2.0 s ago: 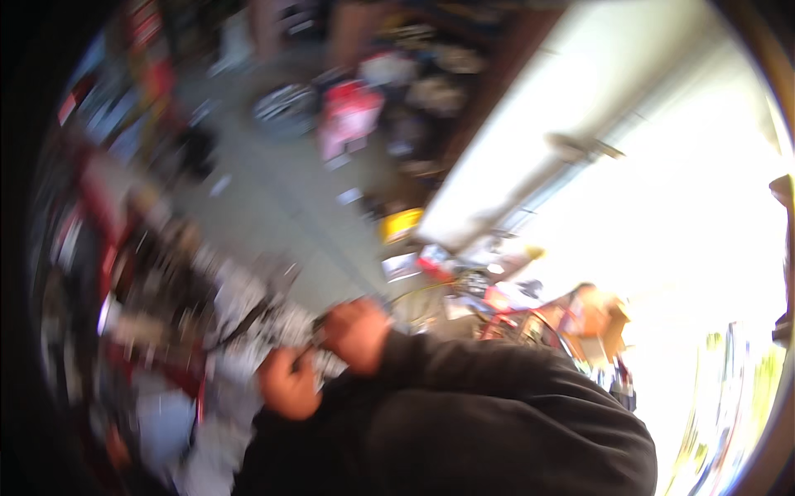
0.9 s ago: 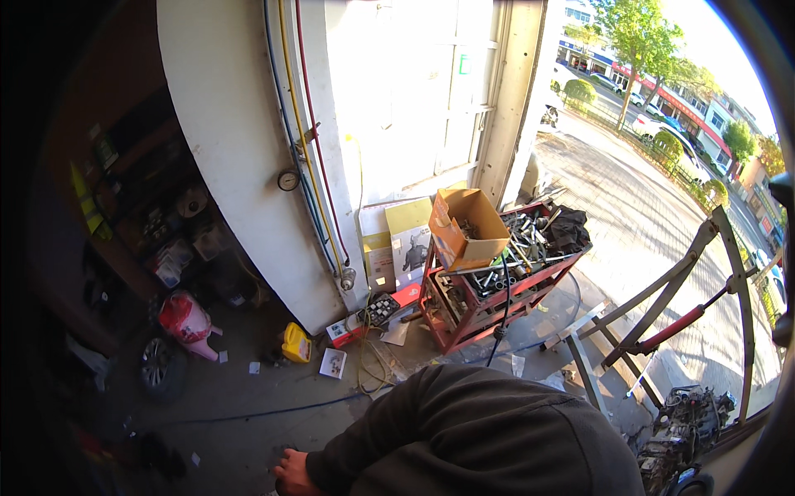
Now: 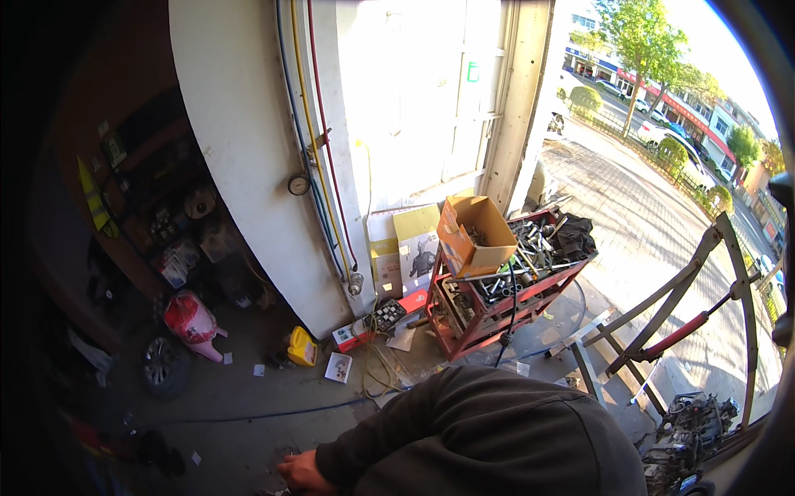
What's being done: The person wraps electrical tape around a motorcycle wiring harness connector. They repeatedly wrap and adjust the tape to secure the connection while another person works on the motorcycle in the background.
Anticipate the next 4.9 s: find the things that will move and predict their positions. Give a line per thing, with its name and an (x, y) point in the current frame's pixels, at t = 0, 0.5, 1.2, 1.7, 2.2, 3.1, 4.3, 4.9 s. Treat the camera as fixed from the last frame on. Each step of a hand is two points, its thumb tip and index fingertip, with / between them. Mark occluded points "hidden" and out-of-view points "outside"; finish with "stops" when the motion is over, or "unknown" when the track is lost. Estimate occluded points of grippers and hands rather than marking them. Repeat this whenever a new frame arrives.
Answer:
black electrical tape roll: hidden hidden hidden hidden hidden (291, 489) outside (294, 492)
left hand: outside/(295, 495) outside outside outside outside outside outside outside
right hand: (307, 493)/(304, 486) outside/(301, 490) outside/(298, 491) (291, 495)/(297, 489) outside/(290, 495) (287, 489)/(293, 490) outside outside

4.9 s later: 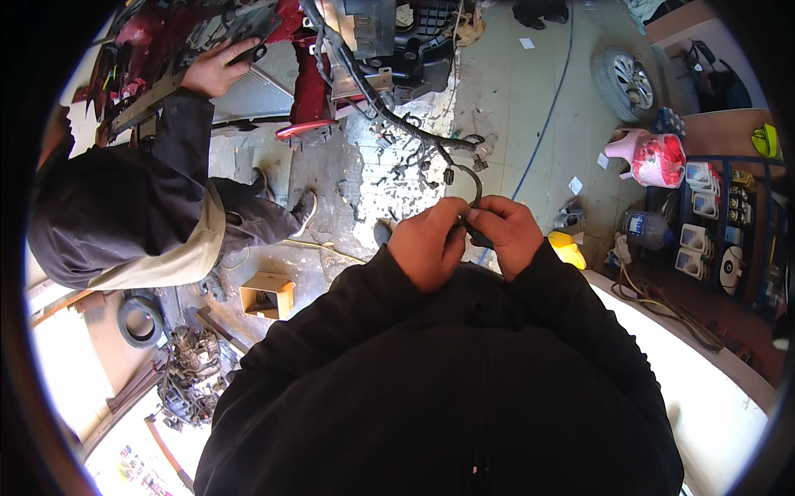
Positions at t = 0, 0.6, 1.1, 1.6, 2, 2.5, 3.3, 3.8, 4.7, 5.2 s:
black electrical tape roll: (478, 234) (487, 213) (442, 211) (441, 198) (443, 195) (463, 196) (473, 237) (438, 216) (509, 217) (495, 224)
left hand: (459, 233)/(462, 211) (465, 228)/(467, 210) (450, 233)/(453, 241) (458, 237)/(464, 239) (468, 236)/(467, 230) (463, 240)/(462, 229) (459, 236)/(449, 231) (447, 249)/(456, 261) (470, 233)/(462, 234) (471, 233)/(457, 235)
right hand: (470, 213)/(465, 220) (478, 221)/(470, 212) (459, 224)/(445, 195) (458, 208)/(446, 185) (459, 205)/(457, 190) (473, 240)/(457, 207) (467, 223)/(455, 234) (455, 236)/(440, 229) (522, 220)/(497, 209) (504, 211)/(483, 219)

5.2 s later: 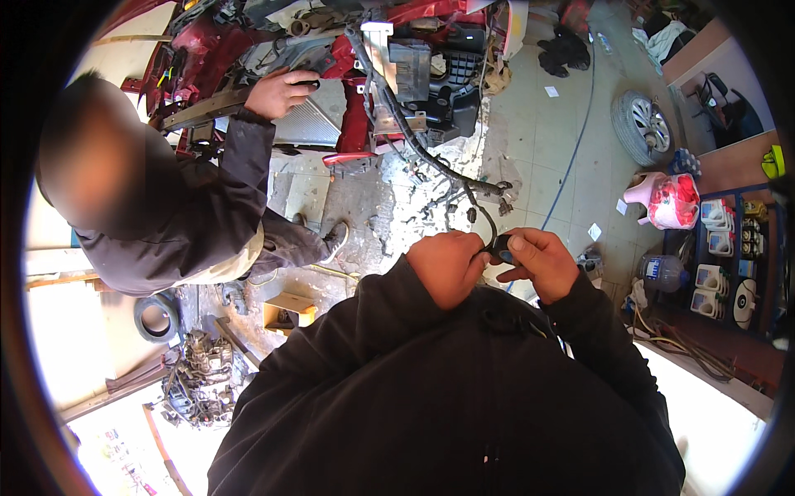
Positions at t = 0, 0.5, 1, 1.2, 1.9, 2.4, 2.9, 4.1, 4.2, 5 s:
black electrical tape roll: (506, 248) (490, 234) (486, 226) (486, 231) (505, 231) (494, 258) (469, 279) (402, 291) (404, 289) (527, 240)
black wiring harness: (435, 162) (432, 165) (433, 162) (431, 164) (448, 165) (442, 171) (434, 193) (396, 217) (393, 211) (487, 209)
left hand: (484, 254)/(472, 256) (488, 242)/(488, 257) (493, 263)/(489, 277) (495, 270)/(486, 271) (473, 250)/(475, 257) (477, 265)/(472, 263) (460, 289)/(453, 293) (428, 295)/(432, 288) (427, 294)/(434, 290) (527, 260)/(525, 262)
right hand: (513, 236)/(496, 245) (498, 249)/(474, 235) (499, 247)/(499, 224) (499, 251)/(496, 228) (525, 221)/(499, 216) (492, 262)/(497, 271) (473, 283)/(477, 285) (415, 305)/(408, 297) (415, 299)/(412, 293) (531, 238)/(534, 228)

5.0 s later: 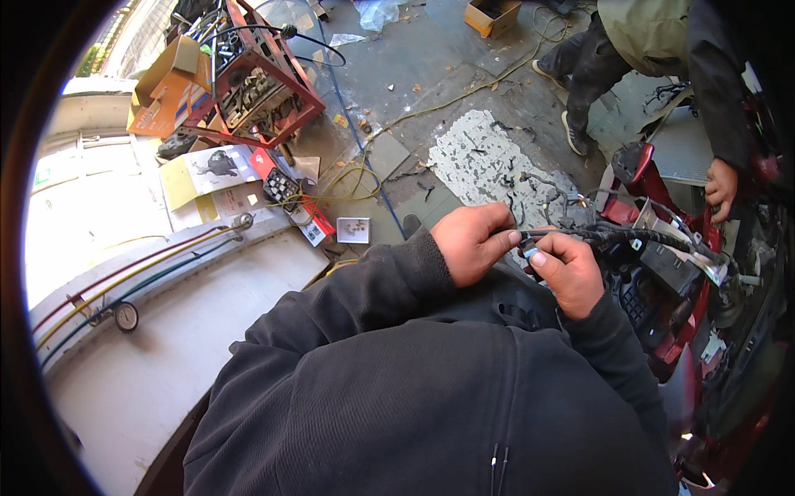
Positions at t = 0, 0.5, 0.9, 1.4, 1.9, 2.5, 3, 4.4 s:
black electrical tape roll: (530, 252) (540, 311) (540, 330) (538, 328) (540, 358) (553, 362) (538, 338) (566, 345)
black wiring harness: (596, 233) (602, 286) (605, 308) (608, 306) (611, 299) (612, 311) (611, 316) (615, 301)
left hand: (517, 238)/(507, 236) (526, 312)/(515, 310) (537, 348)/(526, 349) (542, 362)/(543, 373) (537, 354)/(544, 355) (538, 359)/(528, 355) (539, 363)/(534, 372) (532, 340)/(529, 342)
right hand: (535, 257)/(535, 267) (539, 308)/(530, 305) (541, 338)/(529, 326) (547, 342)/(548, 334) (549, 374)/(542, 355) (558, 366)/(551, 362) (545, 350)/(538, 340) (557, 358)/(561, 348)

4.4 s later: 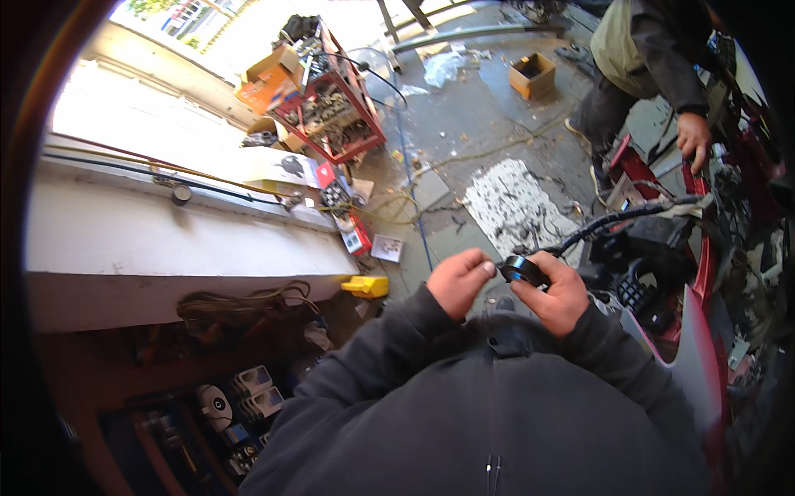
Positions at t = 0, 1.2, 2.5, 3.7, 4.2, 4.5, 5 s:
black electrical tape roll: (525, 273) (510, 236) (522, 244) (526, 286) (520, 265) stops
black wiring harness: (580, 234) (607, 225) (609, 229) (588, 238) (592, 234) (594, 231) (594, 228)
left hand: (491, 268)/(490, 276) (500, 278)/(494, 272) (507, 284)/(502, 277) (520, 290)/(513, 291) (517, 294)/(515, 290) (514, 293)/(523, 287) (515, 293)/(523, 289)
right hand: (515, 286)/(522, 278) (512, 236)/(512, 246) (523, 234)/(529, 253) (527, 300)/(523, 291) (537, 284)/(542, 270) (532, 284)/(524, 259) (531, 270)/(525, 252)

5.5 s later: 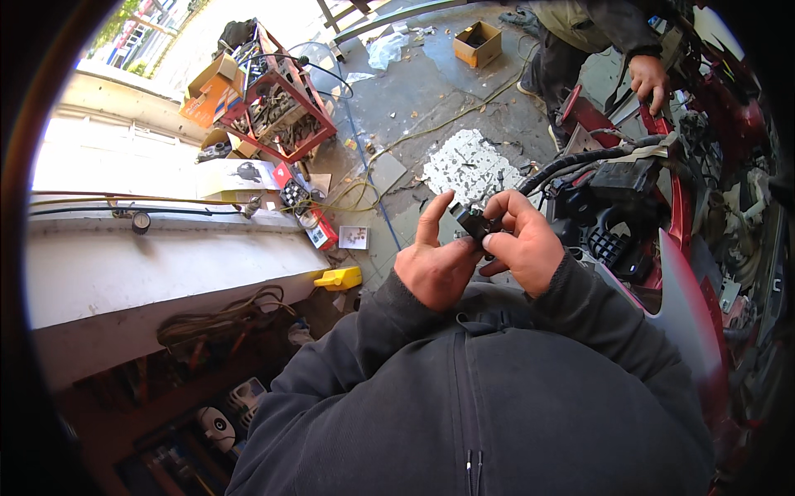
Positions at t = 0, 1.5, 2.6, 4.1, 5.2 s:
black electrical tape roll: (471, 223) (490, 260) (471, 220) (461, 229) (470, 259)
black wiring harness: (547, 171) (542, 187) (546, 172) (537, 175) (535, 195)
left hand: (469, 255)/(476, 242) (468, 244)/(464, 244) (476, 252)/(471, 250) (474, 254)/(480, 247) (454, 237)/(445, 249)
right hand: (488, 236)/(484, 215) (495, 240)/(482, 243) (479, 236)/(473, 217) (475, 254)/(462, 225) (484, 238)/(462, 255)

